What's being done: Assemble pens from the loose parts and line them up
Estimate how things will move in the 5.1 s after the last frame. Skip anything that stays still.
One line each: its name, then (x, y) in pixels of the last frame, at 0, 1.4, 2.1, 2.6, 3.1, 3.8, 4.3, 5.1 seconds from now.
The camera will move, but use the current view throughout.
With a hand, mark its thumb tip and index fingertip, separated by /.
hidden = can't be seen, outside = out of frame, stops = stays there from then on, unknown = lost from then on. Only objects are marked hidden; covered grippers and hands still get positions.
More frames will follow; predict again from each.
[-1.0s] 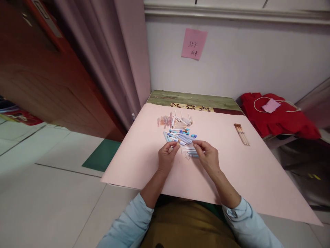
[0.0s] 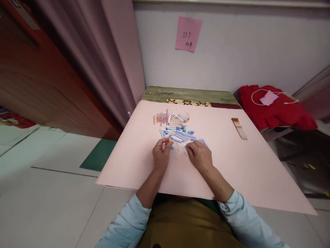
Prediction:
peach pen barrel: (170, 138) (175, 140) (178, 142) (179, 144) (179, 143) (188, 140) (195, 138) (200, 142)
left hand: (172, 143)/(170, 141) (175, 144)/(174, 141) (178, 146)/(177, 143) (179, 147)/(179, 145) (178, 147)/(178, 145) (176, 148)/(177, 144) (176, 145)/(177, 142) (176, 137)/(178, 136)
right hand: (189, 147)/(187, 149) (191, 138)/(191, 139) (185, 139)/(184, 139) (183, 141)/(182, 140) (187, 140)/(186, 139) (170, 151)/(169, 151) (197, 141)/(192, 139) (195, 142)/(194, 140)

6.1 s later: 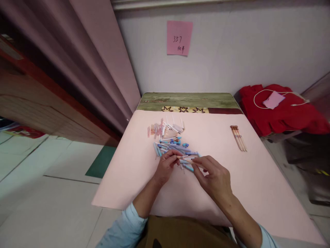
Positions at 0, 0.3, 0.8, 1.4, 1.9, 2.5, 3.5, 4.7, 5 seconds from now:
peach pen barrel: (195, 162) (190, 161) (190, 160) (188, 160) (187, 161) (187, 163) (186, 174) (199, 167) (197, 168)
left hand: (178, 156)/(181, 156) (177, 151)/(177, 150) (183, 153)/(182, 154) (187, 156)/(184, 155) (185, 156)/(182, 155) (188, 159)/(185, 156) (186, 166)/(184, 164) (176, 139)/(177, 139) (186, 137)/(185, 137)
right hand: (197, 164)/(193, 162) (194, 163)/(192, 160) (193, 164)/(195, 161) (193, 164)/(190, 163) (195, 166)/(191, 172) (191, 170)/(191, 172) (188, 176)/(185, 182) (201, 171)/(198, 172) (200, 172)/(197, 174)

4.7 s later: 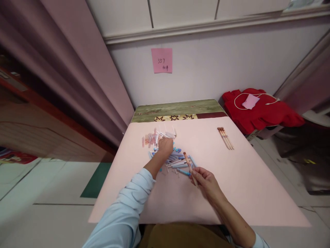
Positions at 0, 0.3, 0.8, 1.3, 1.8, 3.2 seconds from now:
peach pen barrel: (190, 169) (188, 170) (186, 169) (185, 169) (185, 167) (229, 135)
brown pen cap: hidden (178, 144) (179, 151) (178, 153) (180, 155) (226, 126)
left hand: (170, 146)/(171, 146) (176, 142)/(176, 143) (177, 147)/(179, 148) (178, 149)/(177, 151) (180, 149)/(179, 151) (147, 168)/(144, 165)
right hand: (192, 171)/(191, 174) (191, 173)/(190, 175) (189, 173)/(188, 176) (188, 172)/(188, 175) (186, 172)/(185, 175) (234, 138)/(235, 140)

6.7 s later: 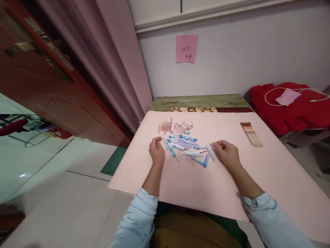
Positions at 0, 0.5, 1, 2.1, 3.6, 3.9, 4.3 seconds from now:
left hand: (159, 143)/(161, 138) (163, 147)/(164, 136) (160, 146)/(160, 144) (166, 140)/(168, 139) (173, 140)/(175, 139) (170, 139)/(172, 138) (169, 138)/(171, 136)

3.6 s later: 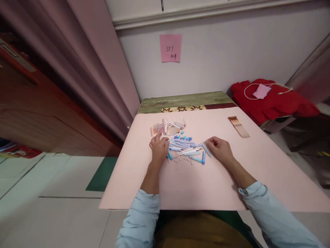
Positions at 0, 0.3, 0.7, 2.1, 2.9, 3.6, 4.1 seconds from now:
light blue pen barrel: hidden hidden hidden hidden (184, 137) (201, 135) (196, 138)
left hand: (168, 142)/(170, 141) (165, 141)/(167, 140) (164, 140)/(165, 138) (158, 143)/(164, 146) stops
right hand: (207, 142)/(209, 145) (207, 142)/(208, 145) (207, 142)/(208, 145) (185, 144)/(184, 144) (192, 137)/(190, 136) (210, 136)/(208, 137) (203, 135)/(198, 133)

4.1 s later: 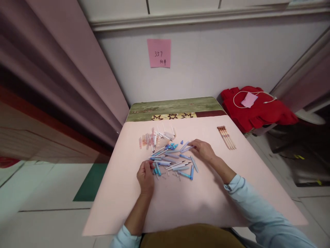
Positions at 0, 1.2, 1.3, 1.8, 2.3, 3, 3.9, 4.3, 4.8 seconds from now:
white ink refill: hidden hidden hidden hidden hidden (178, 165) (180, 165) (179, 164) (186, 154)
right hand: (193, 148)/(188, 145) (188, 144)/(187, 144) (189, 144)/(188, 144) (185, 149)/(184, 149) (190, 148)/(189, 147) (196, 155)/(193, 151) (190, 164)/(188, 165) (189, 162)/(189, 165) (194, 160)/(193, 158)

